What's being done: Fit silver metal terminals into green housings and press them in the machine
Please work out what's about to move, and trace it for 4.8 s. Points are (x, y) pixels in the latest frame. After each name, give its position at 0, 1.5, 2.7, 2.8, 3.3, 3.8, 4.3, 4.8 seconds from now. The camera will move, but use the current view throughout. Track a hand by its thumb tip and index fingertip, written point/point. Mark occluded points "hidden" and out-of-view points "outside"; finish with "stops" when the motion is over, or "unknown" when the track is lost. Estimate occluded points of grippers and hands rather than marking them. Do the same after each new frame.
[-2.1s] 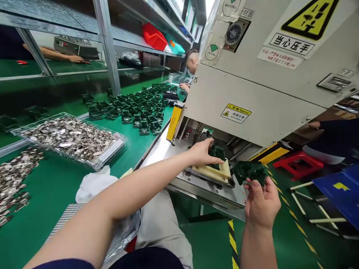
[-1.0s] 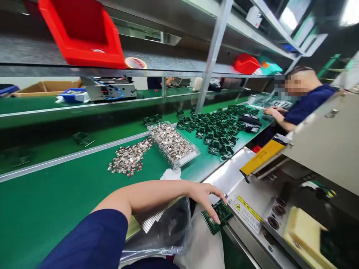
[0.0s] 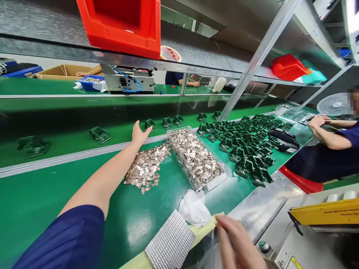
green plastic housing: (100, 135) (185, 229) (193, 243) (194, 243) (194, 257) (191, 243) (185, 227) (185, 226)
left hand: (150, 129)/(139, 122) (187, 237)/(179, 206) (187, 240)/(185, 221) (189, 240)/(186, 222) (189, 247)/(186, 229) (193, 243)/(187, 220) (188, 227)/(182, 208) (187, 225)/(184, 208)
right hand: (220, 232)/(217, 218) (198, 236)/(197, 238) (196, 239)/(197, 235) (195, 240)/(196, 238) (193, 249)/(197, 252) (204, 268)/(203, 260) (176, 267)/outside (176, 268)/outside

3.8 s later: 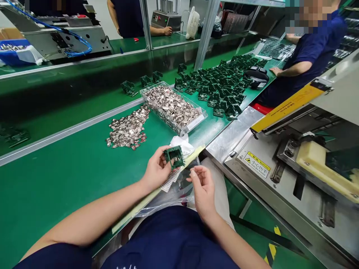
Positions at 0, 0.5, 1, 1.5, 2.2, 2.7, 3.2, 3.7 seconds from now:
green plastic housing: (174, 156) (171, 152) (171, 152) (173, 154) (178, 160) (184, 161) (205, 160) outside
left hand: (179, 159)/(174, 151) (175, 155)/(170, 146) (174, 154)/(171, 146) (175, 160)/(173, 149) (176, 164)/(177, 153) (182, 165)/(181, 155) (201, 166)/(209, 152) (301, 172)/(307, 148)
right hand: (190, 172)/(190, 170) (173, 180)/(171, 190) (175, 183)/(175, 189) (183, 161)/(179, 161) (181, 160)/(180, 166) (184, 161)/(190, 162) unknown

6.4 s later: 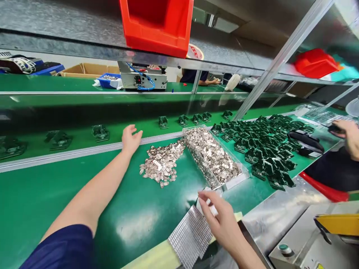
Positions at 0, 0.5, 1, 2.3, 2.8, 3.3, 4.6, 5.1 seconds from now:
green plastic housing: (100, 133) (99, 131) hidden (206, 232) (207, 234) (207, 237) (215, 221) (220, 224)
left hand: (141, 132)/(133, 126) (113, 137)/(92, 129) unknown
right hand: (203, 200)/(198, 194) (176, 171)/(174, 170) (184, 180)/(180, 182) (207, 232)/(212, 221) (205, 230)/(212, 224) (207, 231)/(211, 226) (200, 257)/outside (200, 264)/outside

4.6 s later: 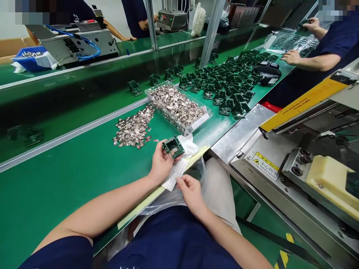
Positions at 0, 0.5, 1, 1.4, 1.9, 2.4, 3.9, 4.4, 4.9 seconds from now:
green plastic housing: hidden hidden outside outside outside outside (238, 169) (161, 102) (127, 92)
green plastic housing: (173, 147) (177, 149) (179, 151) (181, 154) (183, 157) outside hidden hidden hidden
left hand: (177, 149)/(170, 144) (180, 150)/(173, 144) (180, 153)/(176, 145) (180, 158)/(179, 147) (182, 161)/(182, 148) (337, 200)/(354, 173) (236, 172)/(245, 162) (154, 108)/(152, 87) (120, 99)/(109, 93)
right hand: (178, 178)/(178, 188) (181, 182)/(178, 192) (193, 173)/(189, 174) (184, 156)/(182, 159) (191, 157)/(193, 156) outside unknown

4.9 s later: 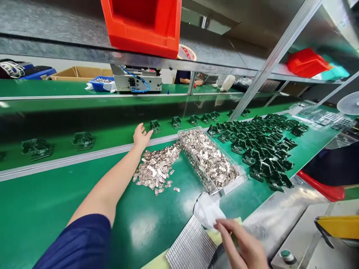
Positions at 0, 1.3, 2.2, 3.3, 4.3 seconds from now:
green plastic housing: (84, 140) (80, 138) (212, 233) (223, 239) (223, 246)
left hand: (152, 132)/(145, 125) (98, 144)/(81, 138) (217, 244)/(197, 210) (219, 253)/(207, 221) (217, 255)/(211, 228)
right hand: (220, 230)/(214, 227) (186, 199)/(179, 197) (224, 236)/(221, 230) (229, 243)/(227, 239) (219, 246)/(218, 248)

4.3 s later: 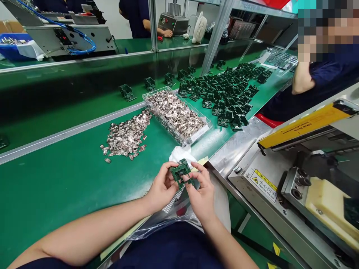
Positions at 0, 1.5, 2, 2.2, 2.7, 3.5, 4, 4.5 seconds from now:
green plastic housing: (182, 173) (182, 182) (176, 174) (177, 174) (177, 172) (177, 174) (180, 178) (331, 268)
left hand: (183, 182)/(179, 167) (181, 184)/(179, 173) (181, 180)/(174, 167) (181, 176)/(173, 164) (179, 175)/(175, 163) (177, 179)/(177, 165) (178, 180)/(179, 169) unknown
right hand: (185, 177)/(185, 179) (184, 182)/(187, 185) (193, 192)/(191, 191) (177, 198)/(174, 203) (175, 198)/(173, 208) (183, 179)/(181, 181) (183, 177)/(187, 184) outside/(318, 239)

